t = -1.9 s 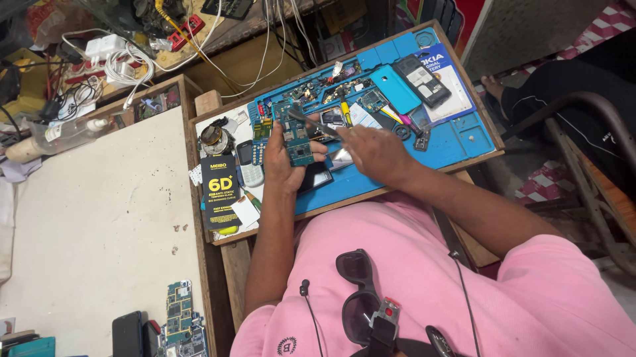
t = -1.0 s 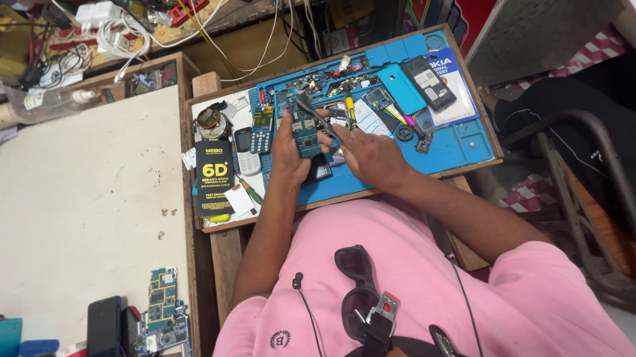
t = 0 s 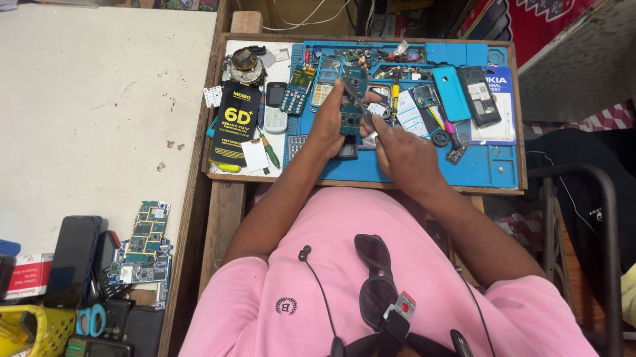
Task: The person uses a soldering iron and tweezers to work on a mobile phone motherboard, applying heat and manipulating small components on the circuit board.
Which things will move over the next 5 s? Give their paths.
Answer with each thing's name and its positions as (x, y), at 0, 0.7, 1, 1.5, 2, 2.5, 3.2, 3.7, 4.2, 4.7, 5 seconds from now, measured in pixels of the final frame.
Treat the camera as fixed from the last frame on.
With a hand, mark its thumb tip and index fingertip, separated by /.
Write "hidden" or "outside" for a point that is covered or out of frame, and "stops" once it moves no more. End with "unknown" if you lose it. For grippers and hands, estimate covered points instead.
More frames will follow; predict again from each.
teal phone motherboard: (353, 101) (347, 100) (341, 93) (342, 97) (351, 101) (343, 98) (337, 95) (337, 97) (344, 101) (349, 102) (350, 97)
gray cleaning toothbrush: (366, 112) (366, 114) (362, 128) (360, 128) (370, 113) (374, 119) (380, 113) (384, 120) (371, 126) (387, 108) (389, 107)
left hand: (336, 79)/(369, 88) (328, 78)/(362, 78) (323, 74)/(358, 71) (322, 76)/(360, 73) (322, 79)/(367, 79) (324, 75)/(361, 78) (316, 78)/(351, 78) (313, 81)/(351, 78) (322, 80)/(360, 84) (339, 85)/(354, 86) (351, 94)/(344, 72)
right hand: (377, 142)/(376, 114) (380, 143)/(377, 117) (378, 153)/(372, 129) (379, 149)/(372, 127) (382, 138)/(381, 111) (386, 143)/(385, 119) (396, 134)/(393, 116) (405, 127)/(397, 117) (392, 133)/(385, 124) (404, 125)/(403, 108) (405, 125)/(407, 109)

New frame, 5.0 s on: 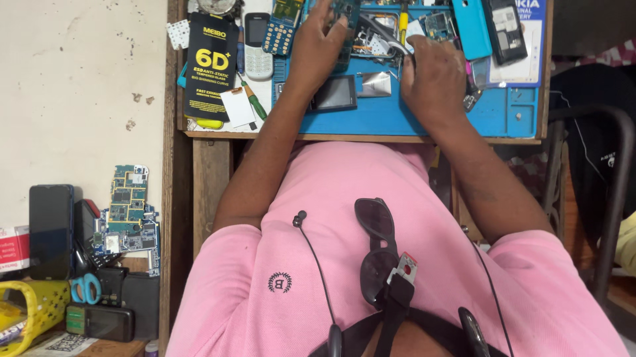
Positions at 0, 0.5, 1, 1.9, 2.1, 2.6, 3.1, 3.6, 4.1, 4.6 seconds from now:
teal phone motherboard: (343, 25) (334, 42) stops
gray cleaning toothbrush: (391, 39) (394, 59) stops
left hand: (344, 21)/outside (358, 60)/(362, 45) (339, 271)/(358, 259) (369, 213)/(371, 189) (318, 292)/(338, 245) (346, 199)/(350, 184) (392, 150)/(419, 129) (379, 149)/(396, 117) (373, 159)/(378, 132) (371, 159)/(380, 129)
right hand: (407, 62)/(412, 40) (456, 157)/(442, 137) (482, 273)/(472, 262) (423, 139)/(410, 119) (431, 136)/(415, 121) (433, 138)/(420, 111) (436, 132)/(434, 111) (423, 143)/(410, 128) (397, 155)/(385, 142) (385, 159)/(389, 143)

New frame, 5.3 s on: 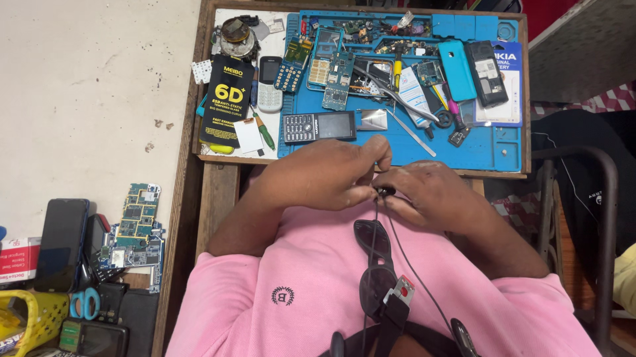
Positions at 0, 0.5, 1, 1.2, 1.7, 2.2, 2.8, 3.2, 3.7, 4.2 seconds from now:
teal phone motherboard: (338, 80) (338, 80) (338, 80) (348, 72) (341, 83) (328, 68) (335, 84) (338, 88) (338, 88) (339, 93)
gray cleaning toothbrush: (394, 95) (394, 95) (400, 95) (396, 97) (395, 95) (429, 74) (395, 89) stops
left hand: (372, 196)/(379, 162) (355, 164)/(353, 135) (341, 83)/(318, 68) (356, 88)/(326, 62) (352, 79)/(329, 57) (324, 49)/(335, 42) (325, 49)/(360, 58) (331, 52)/(368, 55) (331, 53)/(368, 58) (331, 52)/(375, 64)
right hand: (384, 204)/(380, 183) (385, 211)/(385, 193) (412, 117)/(425, 106) (409, 111)/(423, 106) (406, 111)/(419, 108) (426, 99)/(429, 92) (406, 106)/(406, 96) (405, 103)/(404, 88) stops

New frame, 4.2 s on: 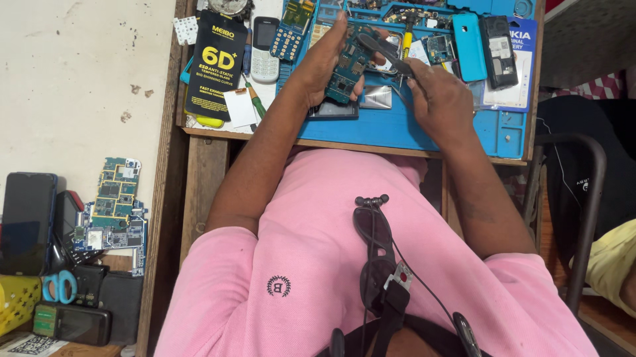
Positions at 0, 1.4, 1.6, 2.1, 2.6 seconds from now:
left hand: (338, 13)/(384, 32) (349, 21)/(386, 51) (350, 17)/(385, 52) (349, 12)/(383, 43) (343, 11)/(372, 30)

